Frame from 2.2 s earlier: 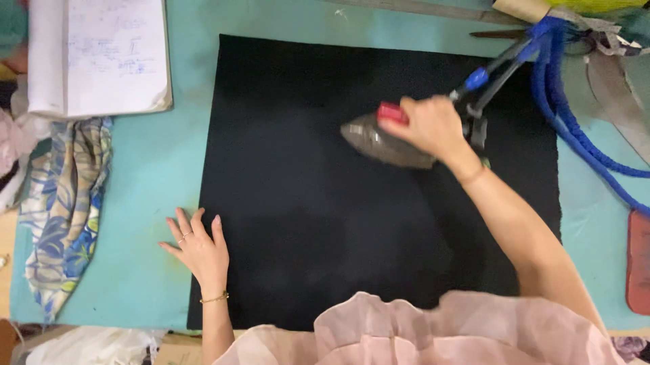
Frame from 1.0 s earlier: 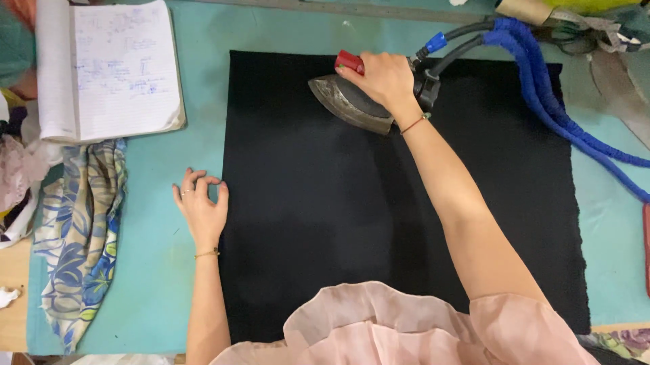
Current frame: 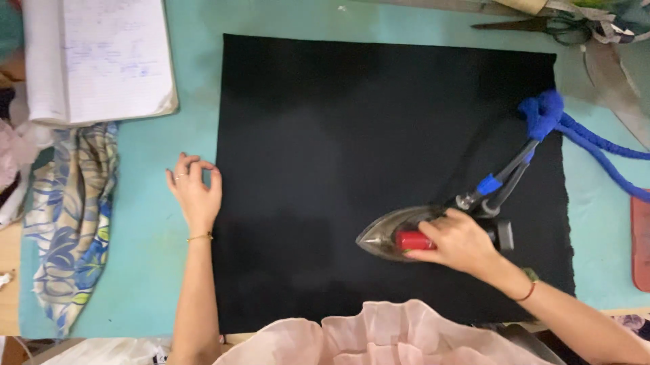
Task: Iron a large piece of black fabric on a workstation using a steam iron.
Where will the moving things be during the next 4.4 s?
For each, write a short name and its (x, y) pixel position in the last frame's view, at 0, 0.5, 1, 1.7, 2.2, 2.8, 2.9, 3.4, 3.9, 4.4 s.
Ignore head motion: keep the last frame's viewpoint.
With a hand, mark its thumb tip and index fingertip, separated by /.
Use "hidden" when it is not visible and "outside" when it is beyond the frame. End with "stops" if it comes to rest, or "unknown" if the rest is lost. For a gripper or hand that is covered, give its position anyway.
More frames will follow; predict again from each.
steam iron with red handle: (427, 235) (307, 167) (264, 84) (267, 80) (267, 60) (276, 129) (277, 142) (269, 79) (281, 69) (295, 169)
right hand: (408, 253)/(428, 233) (275, 162)/(308, 151) (232, 54)/(264, 59) (238, 53)/(271, 57) (235, 30)/(267, 37) (249, 113)/(281, 109) (250, 129)/(282, 124) (238, 55)/(272, 57) (248, 35)/(284, 45) (268, 156)/(300, 150)

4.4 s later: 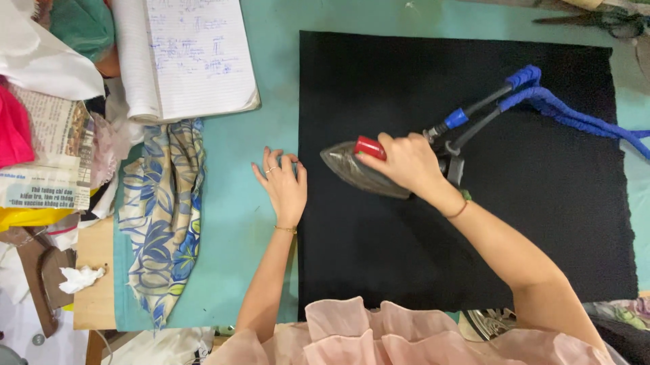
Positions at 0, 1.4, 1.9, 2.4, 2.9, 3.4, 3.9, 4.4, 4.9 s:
steam iron with red handle: (384, 168) (388, 77) (393, 143) (378, 91) (376, 68) (391, 132) (411, 237) (436, 286) (486, 271)
left hand: (299, 164)/(295, 163) (362, 194)/(332, 176) (345, 195)/(321, 180) (347, 198)/(322, 182) (347, 200)/(321, 184) (340, 205)/(320, 191) (325, 320)/(302, 319) (339, 315)/(304, 318) (348, 310)/(313, 314)
right hand: (359, 156)/(388, 150) (355, 51)/(385, 52) (362, 132)/(390, 118) (346, 65)/(373, 62) (345, 36)/(369, 33) (360, 116)/(384, 105) (381, 234)/(407, 217) (407, 288)/(430, 268) (458, 267)/(486, 255)

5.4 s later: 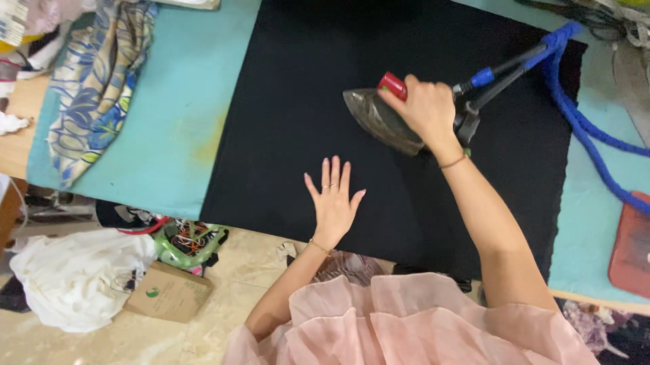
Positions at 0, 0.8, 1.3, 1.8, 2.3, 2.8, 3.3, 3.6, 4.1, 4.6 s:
steam iron with red handle: (404, 118) (399, 17) (395, 28) (382, 11) (383, 12) (375, 74) (320, 28) (316, 3) outside outside
left hand: (364, 191)/(345, 163) (377, 170)/(357, 143) (377, 169)/(357, 143) (376, 168)/(356, 143) (376, 168)/(355, 142) (361, 162)/(347, 143) (271, 129)/(248, 117) stops
right hand: (380, 94)/(411, 95) outside outside outside outside (345, 53)/(376, 48) outside outside outside outside

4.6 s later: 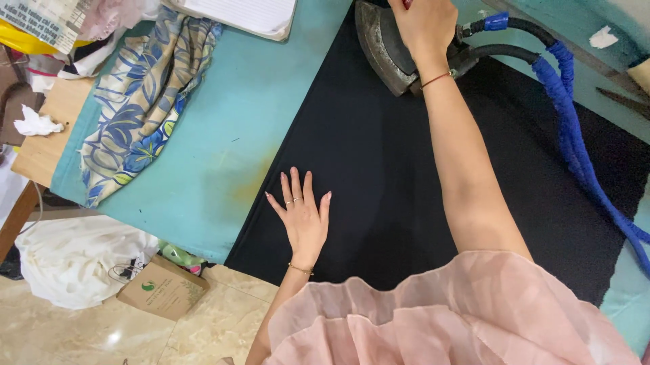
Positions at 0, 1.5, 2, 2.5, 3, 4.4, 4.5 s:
steam iron with red handle: (404, 46) hidden (428, 167) (484, 279) (540, 241) (534, 291) (528, 300)
left hand: (328, 193)/(307, 173) (327, 186)/(308, 170) (333, 187)/(314, 171) (338, 194)/(318, 174) (466, 310)/(461, 275) outside/(513, 340) (481, 353)/(485, 332)

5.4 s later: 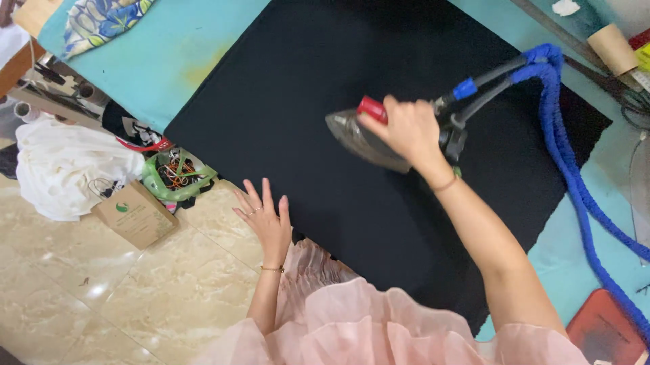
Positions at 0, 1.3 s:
steam iron with red handle: (386, 136) (424, 32)
left hand: (285, 199)/(266, 179) (280, 101)/(259, 79)
right hand: (359, 117)/(390, 115) outside/(435, 0)

